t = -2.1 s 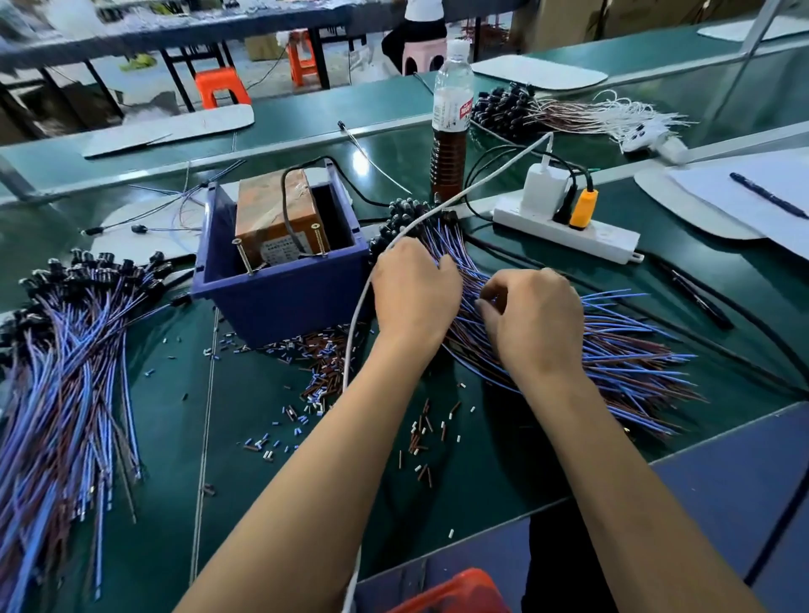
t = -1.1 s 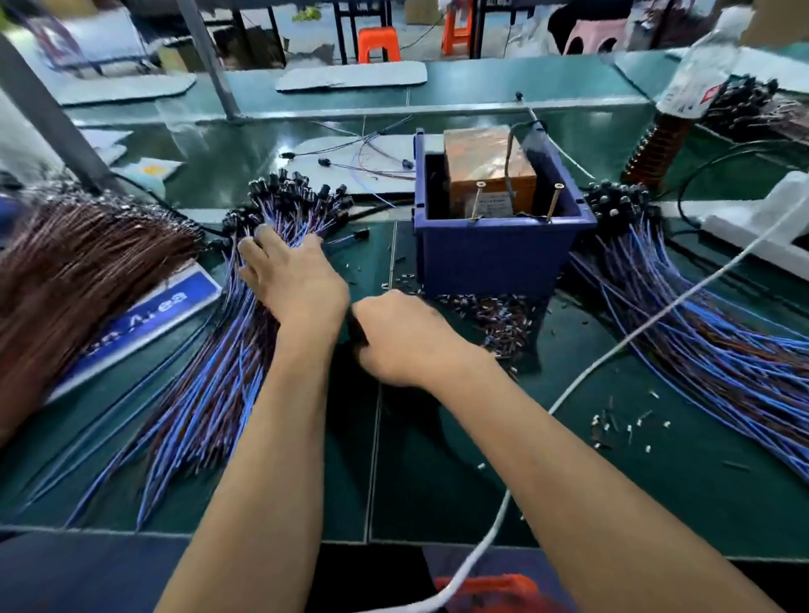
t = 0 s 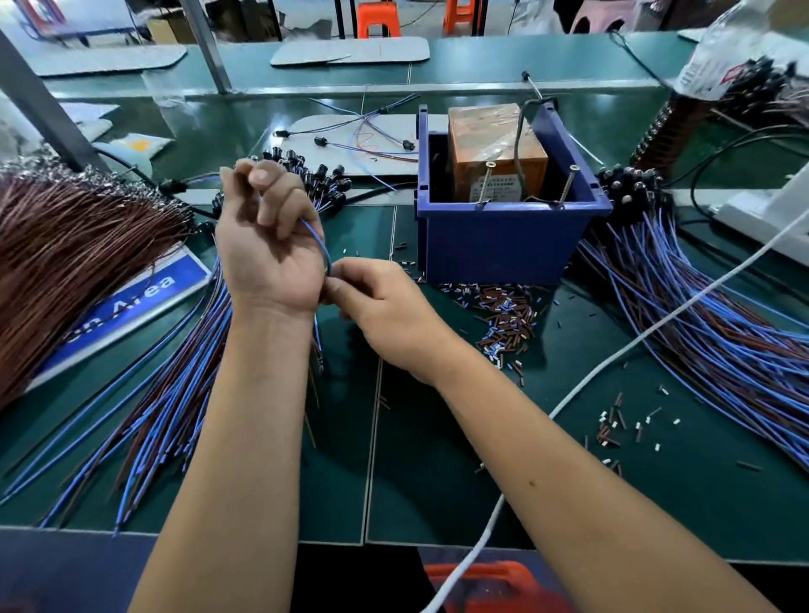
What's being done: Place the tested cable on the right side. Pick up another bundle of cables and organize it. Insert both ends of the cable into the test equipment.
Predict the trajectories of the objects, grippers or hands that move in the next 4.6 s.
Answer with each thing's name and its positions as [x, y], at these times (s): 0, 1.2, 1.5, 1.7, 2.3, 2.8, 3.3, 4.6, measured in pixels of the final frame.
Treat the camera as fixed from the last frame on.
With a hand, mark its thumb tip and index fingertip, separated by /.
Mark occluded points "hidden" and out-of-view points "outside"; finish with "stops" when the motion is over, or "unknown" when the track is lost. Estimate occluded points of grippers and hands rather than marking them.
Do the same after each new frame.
blue and brown cable with black lamp socket: [319, 244] [494, 271] [500, 274] [502, 271] [492, 260] [497, 261] [501, 254] [486, 283]
left hand: [241, 170]/[254, 174] [518, 266]/[493, 289] [502, 278]/[492, 309] [508, 279]/[517, 287] [498, 267]/[497, 275] [509, 269]/[511, 279] [506, 260]/[510, 274] [461, 208]/[466, 209]
right hand: [337, 284]/[329, 304] [527, 264]/[523, 272] [517, 273]/[514, 274] [523, 268]/[521, 274] [520, 272]/[523, 273] [528, 266]/[530, 271] [518, 270]/[521, 265] [588, 202]/[579, 197]

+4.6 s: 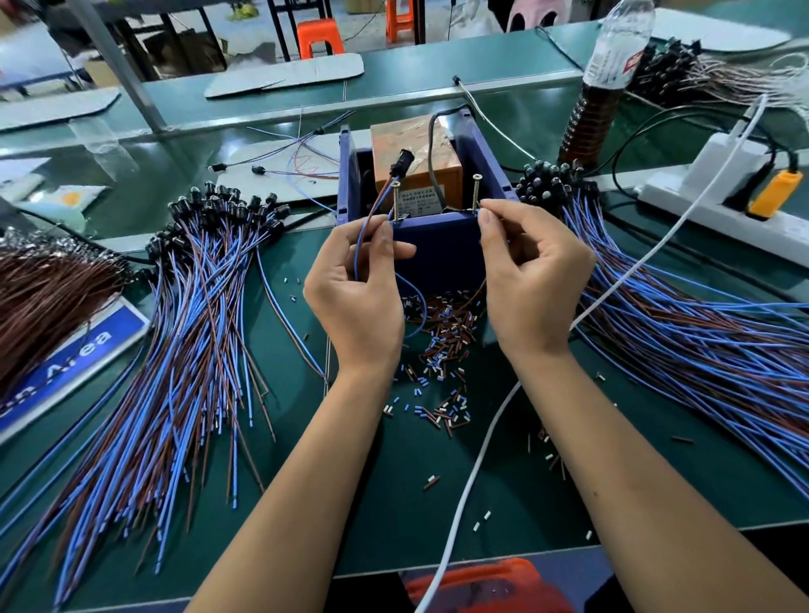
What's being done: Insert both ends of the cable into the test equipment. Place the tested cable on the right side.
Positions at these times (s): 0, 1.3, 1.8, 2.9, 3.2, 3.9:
blue and brown cable with black lamp socket: [415, 297] [495, 274] outside [671, 271] hidden hidden
left hand: [379, 227]/[384, 228] [465, 207]/[472, 213] [763, 275]/[798, 273] [589, 197]/[588, 228] [599, 213]/[572, 225] [603, 261]/[580, 292]
right hand: [497, 208]/[489, 203] [558, 216]/[554, 205] outside [733, 295]/[745, 285] [686, 272]/[715, 234] [610, 301]/[642, 241]

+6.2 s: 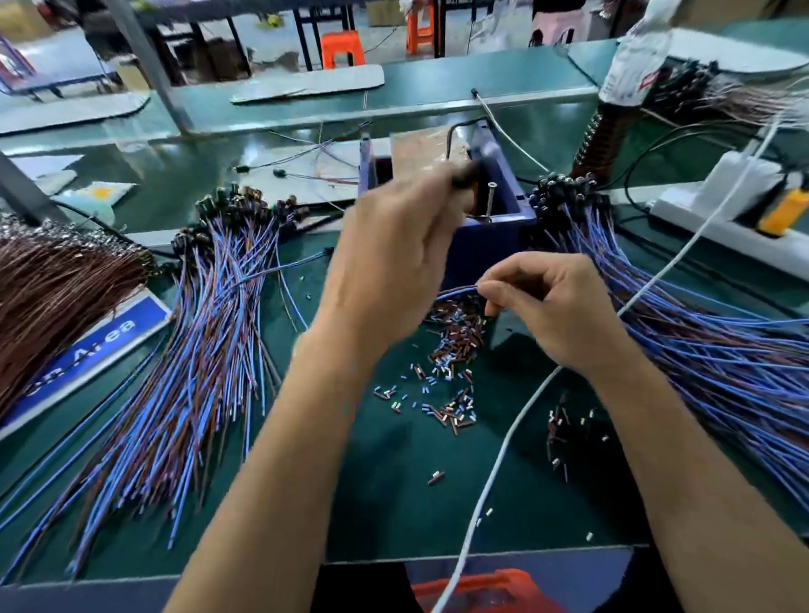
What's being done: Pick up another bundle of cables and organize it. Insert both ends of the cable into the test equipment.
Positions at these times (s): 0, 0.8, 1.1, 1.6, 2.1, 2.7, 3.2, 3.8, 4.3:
blue and brown cable with black lamp socket: [453, 292] [456, 269] [447, 274] [449, 262] [450, 298] [433, 343] [434, 345] [448, 349] [665, 411]
left hand: [451, 195]/[456, 212] [460, 269]/[448, 299] [446, 278]/[437, 303] [454, 264]/[461, 287] [430, 239]/[442, 256] [385, 235]/[397, 225] [384, 247]/[400, 236] [389, 249]/[409, 241] [705, 295]/[715, 317]
right hand: [481, 289]/[480, 295] [494, 272]/[484, 280] [494, 274]/[491, 270] [473, 279]/[471, 269] [499, 247]/[495, 254] [511, 222]/[506, 208] [515, 223]/[506, 209] [532, 231]/[535, 207] [788, 293]/[772, 266]

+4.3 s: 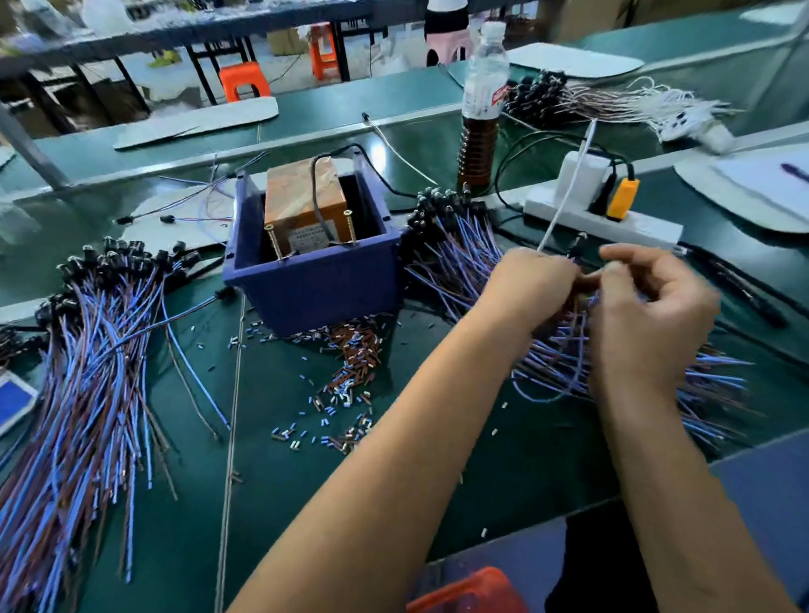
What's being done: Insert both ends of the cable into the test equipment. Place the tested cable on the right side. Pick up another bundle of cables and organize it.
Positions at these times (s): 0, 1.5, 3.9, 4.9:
blue and brown cable with black lamp socket: [546, 394] [508, 259] hidden hidden
blue and brown cable with black lamp socket: [152, 327] [152, 327] [201, 298] [342, 317]
left hand: [561, 283]/[570, 302] [507, 235]/[480, 264] outside/[32, 244] [341, 311]/[346, 312]
right hand: [615, 273]/[600, 252] [530, 287]/[533, 278] [290, 361]/[289, 390] [375, 303]/[371, 306]

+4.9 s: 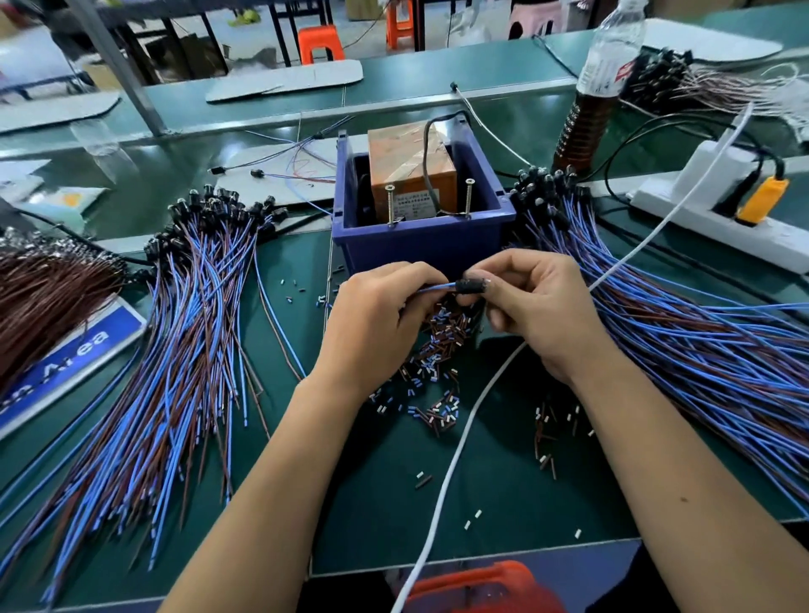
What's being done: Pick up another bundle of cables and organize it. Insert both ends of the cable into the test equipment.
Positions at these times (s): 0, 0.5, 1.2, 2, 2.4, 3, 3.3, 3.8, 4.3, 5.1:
blue and brown cable with black lamp socket: [423, 291] [410, 293] [412, 295] [417, 290] [413, 286] [415, 270] [418, 280] [424, 292] [413, 334] [417, 338]
left hand: [440, 283]/[443, 285] [425, 288]/[430, 289] [425, 293]/[427, 301] [434, 283]/[428, 297] [433, 280]/[427, 296] [429, 256]/[430, 276] [421, 259]/[425, 270] [428, 265]/[441, 252] [355, 245]/[364, 227] [365, 247]/[374, 229]
right hand: [473, 280]/[469, 283] [468, 279]/[468, 291] [468, 276]/[464, 294] [467, 274]/[462, 292] [464, 273]/[466, 297] [440, 266]/[437, 261] [449, 261]/[446, 267] [456, 259]/[453, 272] [506, 223]/[503, 229] [493, 213]/[482, 212]

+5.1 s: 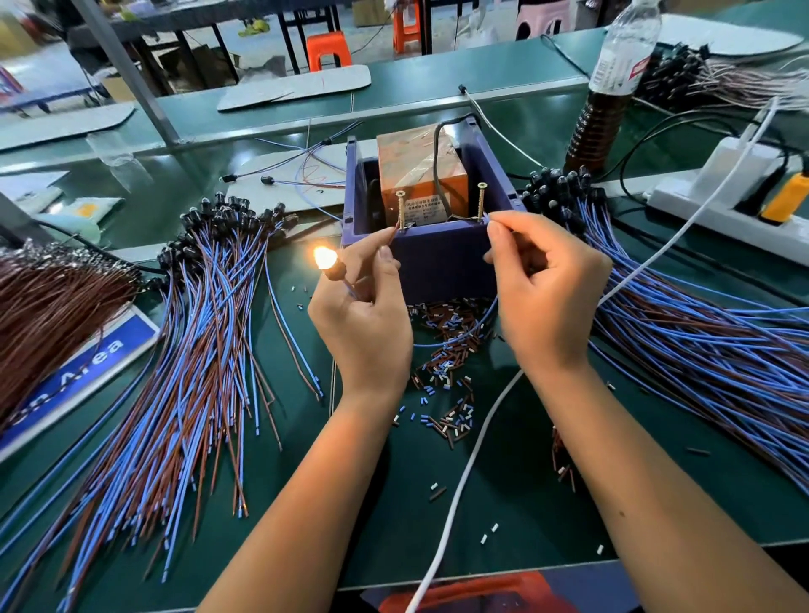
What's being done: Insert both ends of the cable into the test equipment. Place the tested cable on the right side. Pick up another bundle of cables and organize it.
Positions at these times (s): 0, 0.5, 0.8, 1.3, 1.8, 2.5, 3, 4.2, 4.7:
blue and brown cable with black lamp socket: [430, 345] [440, 352] [560, 398] [757, 290] [699, 218] [679, 279] hidden hidden hidden
blue and brown cable with black lamp socket: hidden hidden hidden hidden hidden hidden hidden [210, 218] [263, 233]
left hand: [376, 254]/[385, 235] [384, 256]/[398, 241] [608, 267]/[619, 274] [697, 263]/[717, 247] [637, 167]/[656, 163] [645, 209]/[589, 234] [463, 258]/[452, 297] [199, 248]/[206, 256] [180, 179]/[206, 188]
right hand: [507, 217]/[494, 216] [541, 233]/[536, 230] [701, 277]/[701, 285] outside [749, 250]/[735, 245] [705, 323]/[722, 324] [471, 328]/[480, 333] [272, 269]/[240, 269] [348, 274]/[347, 289]

